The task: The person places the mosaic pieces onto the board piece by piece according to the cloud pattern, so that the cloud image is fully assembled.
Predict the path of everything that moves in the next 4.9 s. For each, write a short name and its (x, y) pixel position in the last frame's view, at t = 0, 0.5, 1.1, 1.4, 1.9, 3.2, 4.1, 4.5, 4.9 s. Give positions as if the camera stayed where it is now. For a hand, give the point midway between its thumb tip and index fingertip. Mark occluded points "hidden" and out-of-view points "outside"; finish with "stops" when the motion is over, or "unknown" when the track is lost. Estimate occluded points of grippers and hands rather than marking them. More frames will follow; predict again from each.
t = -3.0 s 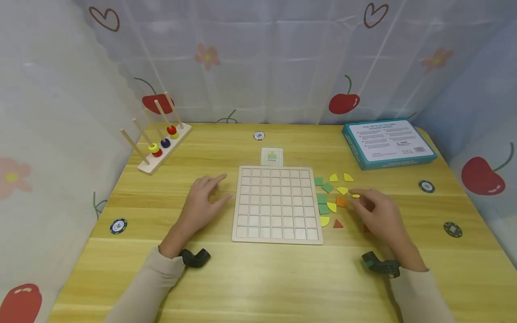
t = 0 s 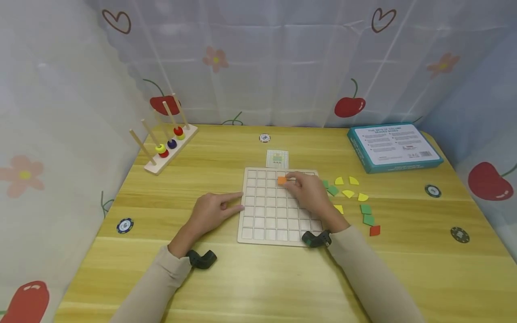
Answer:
yellow quarter-circle tile: (339, 208) (339, 208) (339, 208) (339, 208) hidden (341, 206) (329, 198) (298, 191) (290, 187)
right hand: (286, 180) (286, 181) (287, 181) (289, 182) (316, 194) (346, 206) (327, 200) (297, 193) (292, 188)

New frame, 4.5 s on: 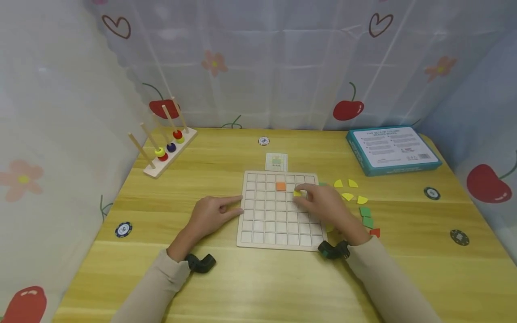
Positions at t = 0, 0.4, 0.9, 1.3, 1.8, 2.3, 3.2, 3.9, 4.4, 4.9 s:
yellow quarter-circle tile: (362, 199) (362, 199) (362, 199) (362, 199) (362, 199) (362, 199) (360, 197) (357, 195) (353, 190) (317, 195)
right hand: (297, 196) (291, 190) (295, 188) (295, 187) (295, 187) (319, 185) (365, 203) (361, 198) (357, 194) (319, 197)

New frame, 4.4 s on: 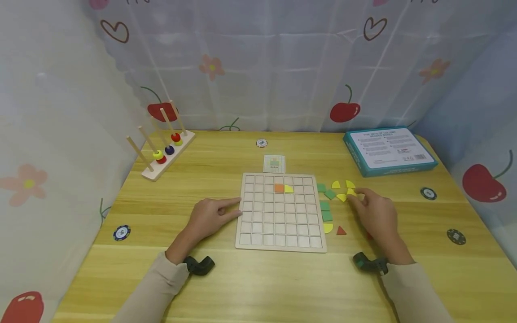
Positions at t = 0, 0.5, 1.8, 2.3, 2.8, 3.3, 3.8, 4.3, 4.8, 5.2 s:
yellow quarter-circle tile: (351, 191) (315, 196) (300, 199) stops
yellow quarter-circle tile: (328, 228) (328, 228) (328, 228) (328, 228) (327, 229) (328, 228) (325, 223) (303, 210) stops
right hand: (354, 195) (317, 198) (312, 194) (334, 218) (329, 230) (326, 230) (322, 224) (303, 212) stops

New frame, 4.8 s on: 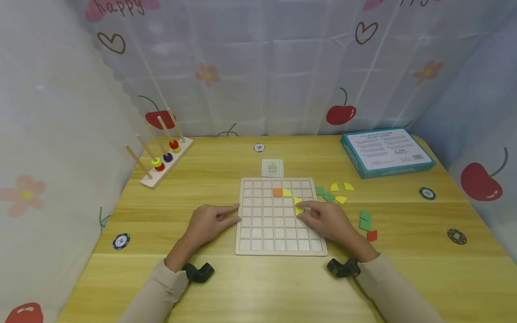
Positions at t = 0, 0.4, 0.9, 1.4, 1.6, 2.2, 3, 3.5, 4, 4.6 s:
yellow quarter-circle tile: (341, 199) (341, 199) (340, 199) (340, 199) (341, 199) (340, 199) (305, 187) (269, 189) (267, 191) (267, 192)
right hand: (300, 212) (301, 212) (316, 203) (347, 200) (346, 201) (346, 201) (309, 188) (273, 187) stops

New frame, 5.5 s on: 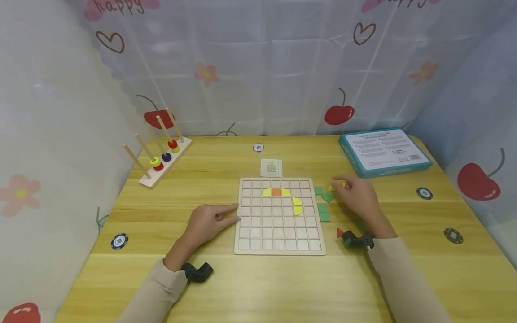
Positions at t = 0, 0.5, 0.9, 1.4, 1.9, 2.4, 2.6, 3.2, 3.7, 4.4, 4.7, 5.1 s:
yellow quarter-circle tile: (331, 188) (332, 187) (331, 187) (329, 184) (300, 186) (261, 198) (258, 200) stops
right hand: (333, 181) (337, 186) (337, 187) (335, 185) (304, 188) (266, 199) (263, 201) (261, 201) (274, 190) (345, 186) (349, 186) (345, 185)

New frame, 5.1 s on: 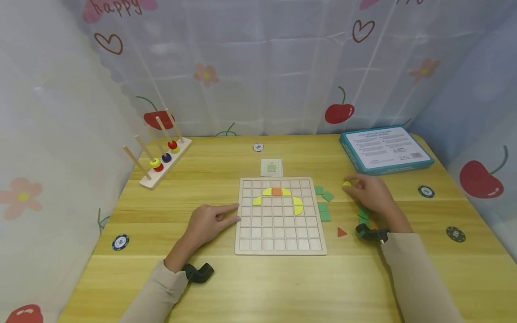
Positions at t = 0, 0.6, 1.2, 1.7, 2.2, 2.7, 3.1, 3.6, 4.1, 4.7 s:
yellow quarter-circle tile: (347, 184) (345, 184) (307, 192) (269, 211) (257, 211) (257, 211) (257, 211) (257, 213) (260, 211) (264, 212)
right hand: (346, 184) (347, 185) (308, 194) (272, 213) (258, 213) (259, 213) (256, 212) (260, 218) (260, 204) (269, 207)

